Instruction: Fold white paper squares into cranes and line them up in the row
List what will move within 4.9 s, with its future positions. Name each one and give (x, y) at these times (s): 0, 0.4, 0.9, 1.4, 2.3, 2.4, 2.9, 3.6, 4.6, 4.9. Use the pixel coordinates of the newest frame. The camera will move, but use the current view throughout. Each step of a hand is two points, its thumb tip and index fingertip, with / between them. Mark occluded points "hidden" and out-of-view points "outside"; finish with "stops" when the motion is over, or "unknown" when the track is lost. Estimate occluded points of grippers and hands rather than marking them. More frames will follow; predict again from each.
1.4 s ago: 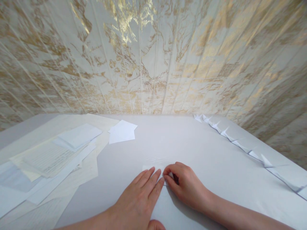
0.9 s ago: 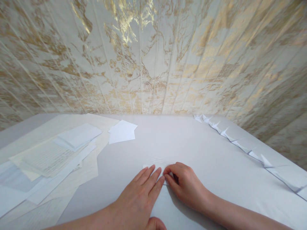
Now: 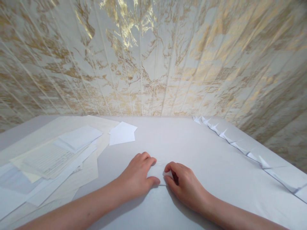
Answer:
white origami paper square: (159, 174) (160, 177) (162, 171) stops
left hand: (157, 182)/(157, 166) (158, 183)/(156, 172) (157, 172)/(160, 163) (158, 169)/(161, 168) (157, 165)/(153, 147) (157, 165)/(153, 147) (153, 163)/(159, 162) (152, 164)/(159, 169) (161, 171)/(158, 174) (161, 173)/(158, 173)
right hand: (169, 176)/(165, 175) (170, 174)/(170, 159) (171, 165)/(174, 171) (172, 165)/(175, 170) (174, 163)/(179, 157) (174, 163)/(179, 158) (171, 166)/(172, 157) (172, 166)/(170, 158) (168, 197)/(169, 186) (173, 194)/(178, 186)

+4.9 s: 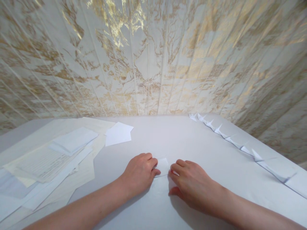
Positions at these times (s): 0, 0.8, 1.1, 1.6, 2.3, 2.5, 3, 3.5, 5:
white origami paper square: (159, 167) (157, 170) (154, 171) (152, 172) (155, 170) (155, 169) (156, 168) (159, 160) (153, 152)
left hand: (158, 170)/(154, 171) (152, 173)/(156, 169) (148, 176)/(155, 170) (143, 184)/(154, 168) (146, 176)/(146, 164) (145, 176)/(145, 165) (146, 174)/(147, 164) (154, 165)/(152, 158) (150, 153)/(149, 150)
right hand: (170, 191)/(174, 182) (167, 171)/(161, 174) (168, 176)/(157, 177) (164, 185)/(149, 180) (178, 178)/(172, 183) (180, 178)/(174, 184) (172, 165)/(164, 160) (161, 168)/(162, 164) (159, 148)/(162, 153)

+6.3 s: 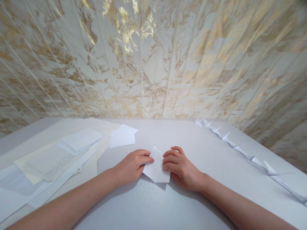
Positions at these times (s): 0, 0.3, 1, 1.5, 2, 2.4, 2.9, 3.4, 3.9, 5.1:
white origami paper square: (157, 167) (159, 167) (159, 170) (160, 170) (162, 171) (162, 172) (162, 172) (164, 172) (162, 172) (161, 173)
left hand: (142, 165)/(156, 164) (144, 168)/(153, 173) (145, 178)/(146, 187) (154, 170)/(149, 178) (162, 188)/(164, 173) (168, 212)/(166, 171) (168, 212)/(165, 171) (168, 211)/(165, 173) (168, 212)/(170, 177) (144, 183)/(146, 177)
right hand: (171, 169)/(164, 173) (173, 172)/(168, 178) (167, 175)/(175, 181) (170, 171)/(166, 163) (169, 172)/(165, 170) (169, 172)/(165, 170) (169, 172)/(165, 170) (189, 177)/(179, 169) (169, 195)/(163, 174) (176, 184)/(172, 161)

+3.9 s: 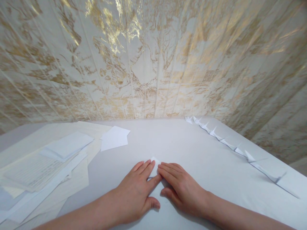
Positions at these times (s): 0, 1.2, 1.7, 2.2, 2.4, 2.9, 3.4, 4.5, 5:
white origami paper square: (155, 170) (154, 171) (154, 172) (159, 183) (152, 182) (151, 172) (150, 170) (153, 173) (153, 173)
left hand: (161, 207)/(163, 174) (138, 182)/(140, 176) (151, 190)/(154, 172) (139, 180)/(151, 182) (139, 182)/(146, 186) (139, 176)/(139, 182) (140, 170)/(136, 177) (149, 199)/(155, 176) (150, 200)/(156, 176)
right hand: (162, 191)/(156, 171) (169, 179)/(164, 158) (172, 176)/(162, 178) (173, 171)/(172, 181) (175, 188)/(161, 180) (166, 172)/(164, 179) (162, 170)/(156, 161) (161, 172)/(153, 171) (161, 172)/(155, 171)

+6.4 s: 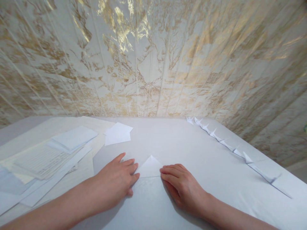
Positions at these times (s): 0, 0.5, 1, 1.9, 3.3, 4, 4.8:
white origami paper square: (151, 168) (152, 168) (153, 171) (151, 148) stops
left hand: (131, 190)/(137, 184) (131, 176)/(131, 173) (136, 177)/(138, 174) (150, 145)/(145, 140) (143, 145)/(147, 144) (143, 146)/(145, 144) (140, 142)/(143, 143)
right hand: (166, 181)/(158, 181) (167, 177)/(163, 166) (170, 175)/(163, 171) (159, 143)/(161, 141) (161, 149)/(157, 145) (160, 147)/(158, 148) (160, 147)/(158, 147)

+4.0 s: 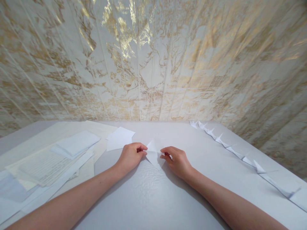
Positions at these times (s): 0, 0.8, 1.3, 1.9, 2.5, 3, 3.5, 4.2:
white origami paper square: (153, 154) (153, 153) (156, 156) (158, 162) (159, 163) (158, 163) (163, 151) (158, 154)
left hand: (145, 152)/(148, 150) (142, 148)/(145, 149) (150, 154)/(156, 150) (153, 158)/(155, 150) (154, 157)/(156, 150) (153, 159)/(158, 151) (158, 171)/(156, 143) (158, 164)/(161, 149)
right hand: (163, 154)/(160, 154) (163, 154)/(161, 154) (161, 155)/(157, 154) (158, 157)/(155, 158) (160, 156)/(157, 157) (159, 156)/(157, 158) (169, 144)/(170, 146) (162, 149)/(162, 152)

